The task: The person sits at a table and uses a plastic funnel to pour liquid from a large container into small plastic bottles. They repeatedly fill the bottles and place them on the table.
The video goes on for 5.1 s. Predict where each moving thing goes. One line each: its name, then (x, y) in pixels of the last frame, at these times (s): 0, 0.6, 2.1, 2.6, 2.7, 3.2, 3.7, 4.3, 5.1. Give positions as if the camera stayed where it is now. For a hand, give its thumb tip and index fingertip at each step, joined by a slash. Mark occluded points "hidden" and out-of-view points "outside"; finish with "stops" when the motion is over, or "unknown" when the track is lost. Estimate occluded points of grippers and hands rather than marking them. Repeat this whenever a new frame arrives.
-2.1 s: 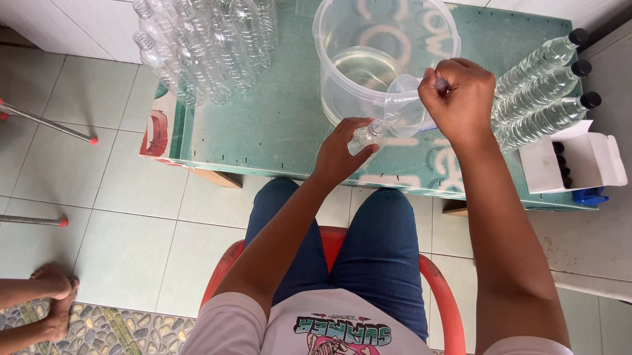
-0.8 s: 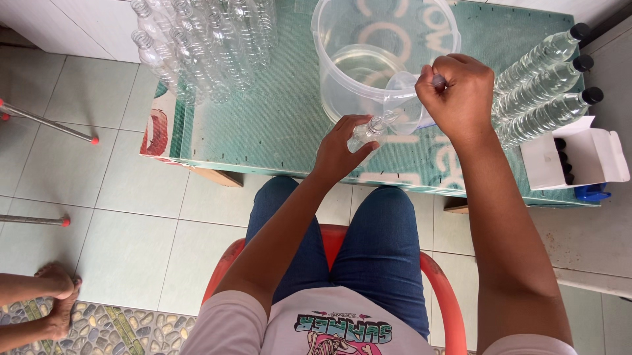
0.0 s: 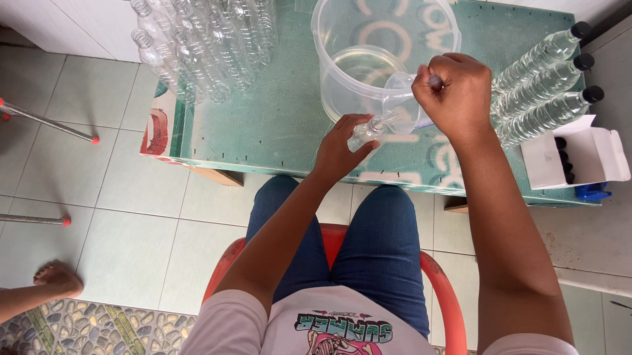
clear plastic measuring jug: (417, 100) (417, 99) (418, 99) (418, 99) (418, 99) (421, 98) (425, 97) (434, 87) (418, 22)
right hand: (426, 70)/(444, 93) (424, 69)/(439, 92) (421, 70)/(437, 91) (419, 72)/(433, 91) (418, 70)/(432, 90) (415, 71)/(431, 91) (411, 71)/(426, 94) (382, 83)/(396, 97) outside

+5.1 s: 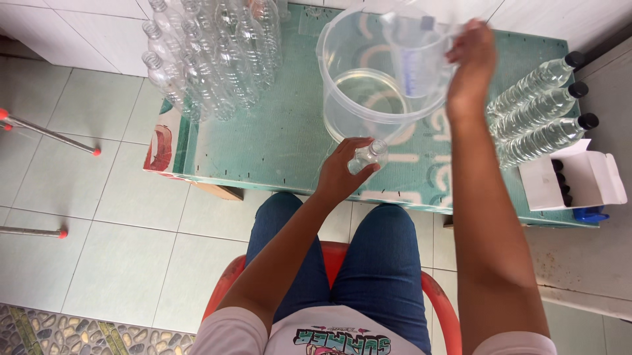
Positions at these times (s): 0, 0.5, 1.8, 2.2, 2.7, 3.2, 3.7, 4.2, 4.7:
clear plastic measuring jug: (419, 51) (384, 104) (378, 49) (367, 49) (435, 52) (484, 87) (428, 137) (415, 134) (414, 133)
right hand: (475, 29)/(464, 30) (370, 111)/(378, 110) (373, 69)/(376, 70) (391, 50)/(389, 54) (488, 33)/(473, 52) (549, 77)/(530, 97) (468, 105)/(475, 138) (443, 103)/(451, 132) (437, 100)/(449, 126)

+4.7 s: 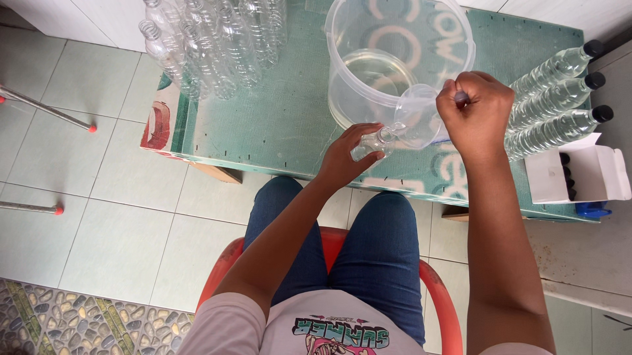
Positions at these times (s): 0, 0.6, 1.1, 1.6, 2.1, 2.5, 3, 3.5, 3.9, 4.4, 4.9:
clear plastic measuring jug: (425, 116) (422, 116) (423, 117) (422, 117) (423, 116) (423, 115) (424, 115) (426, 115) (432, 113) (438, 111) (440, 111)
right hand: (451, 82)/(462, 110) (444, 83)/(460, 109) (441, 82)/(459, 110) (440, 82)/(459, 110) (440, 83)/(458, 110) (439, 83)/(456, 110) (437, 83)/(455, 108) (437, 86)/(452, 109) (433, 88)/(446, 108) (427, 88)/(445, 110) (426, 88)/(443, 109)

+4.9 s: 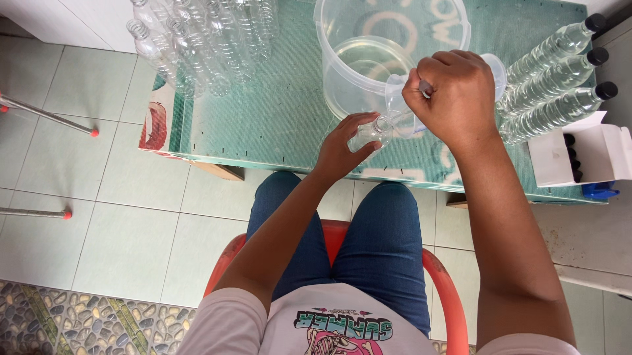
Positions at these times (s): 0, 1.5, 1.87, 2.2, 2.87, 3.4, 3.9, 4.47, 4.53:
clear plastic measuring jug: (433, 96) (391, 26) (376, 73) (369, 87) (383, 8) (384, 36) (385, 33) (387, 36) (386, 41)
left hand: (379, 144)/(376, 117) (378, 146)/(370, 111) (378, 147)/(372, 114) (378, 149)/(370, 116) (376, 145)/(369, 112) (430, 290)/(434, 292) (384, 353)/outside (391, 287)/(399, 292) (389, 287)/(397, 292)
right hand: (418, 72)/(436, 94) (413, 20)/(414, 32) (378, 76)/(378, 71) (371, 93)/(374, 90) (417, 2)/(411, 16) (409, 29)/(413, 38) (408, 28)/(412, 39) (412, 31)/(416, 44) (413, 33)/(417, 40)

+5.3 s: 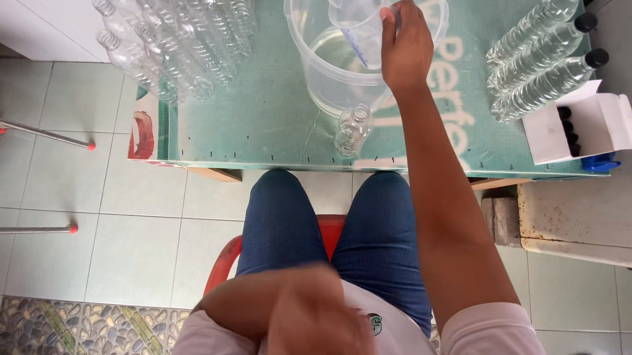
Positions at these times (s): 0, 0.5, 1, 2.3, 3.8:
clear plastic measuring jug: (357, 26) outside (491, 36) (415, 88) (394, 88)
left hand: (320, 254)/(315, 267) (372, 140)/(339, 97) (371, 138)/(354, 104) stops
right hand: (390, 9)/(391, 20) outside (553, 23)/(538, 40) (459, 43)/(464, 83) (415, 46)/(432, 76)

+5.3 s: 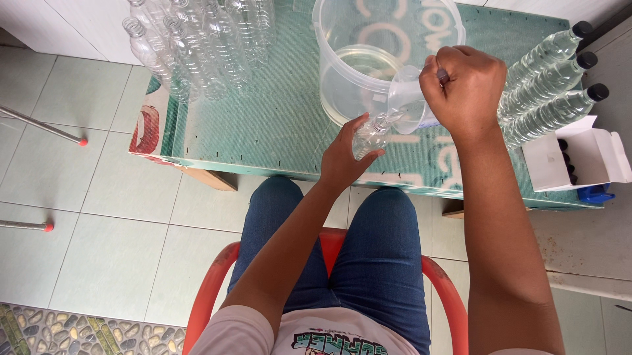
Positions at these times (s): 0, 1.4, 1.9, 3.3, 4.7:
clear plastic measuring jug: (415, 99) (416, 99) (415, 99) (423, 98) (444, 91)
left hand: (383, 152)/(366, 117) (382, 152)/(365, 117) (382, 152)/(367, 116) (373, 133)/(376, 116) (374, 134)/(377, 117)
right hand: (434, 59)/(449, 85) (432, 63)/(447, 86) (430, 63)/(446, 87) (428, 63)/(443, 82) (408, 68)/(421, 83)

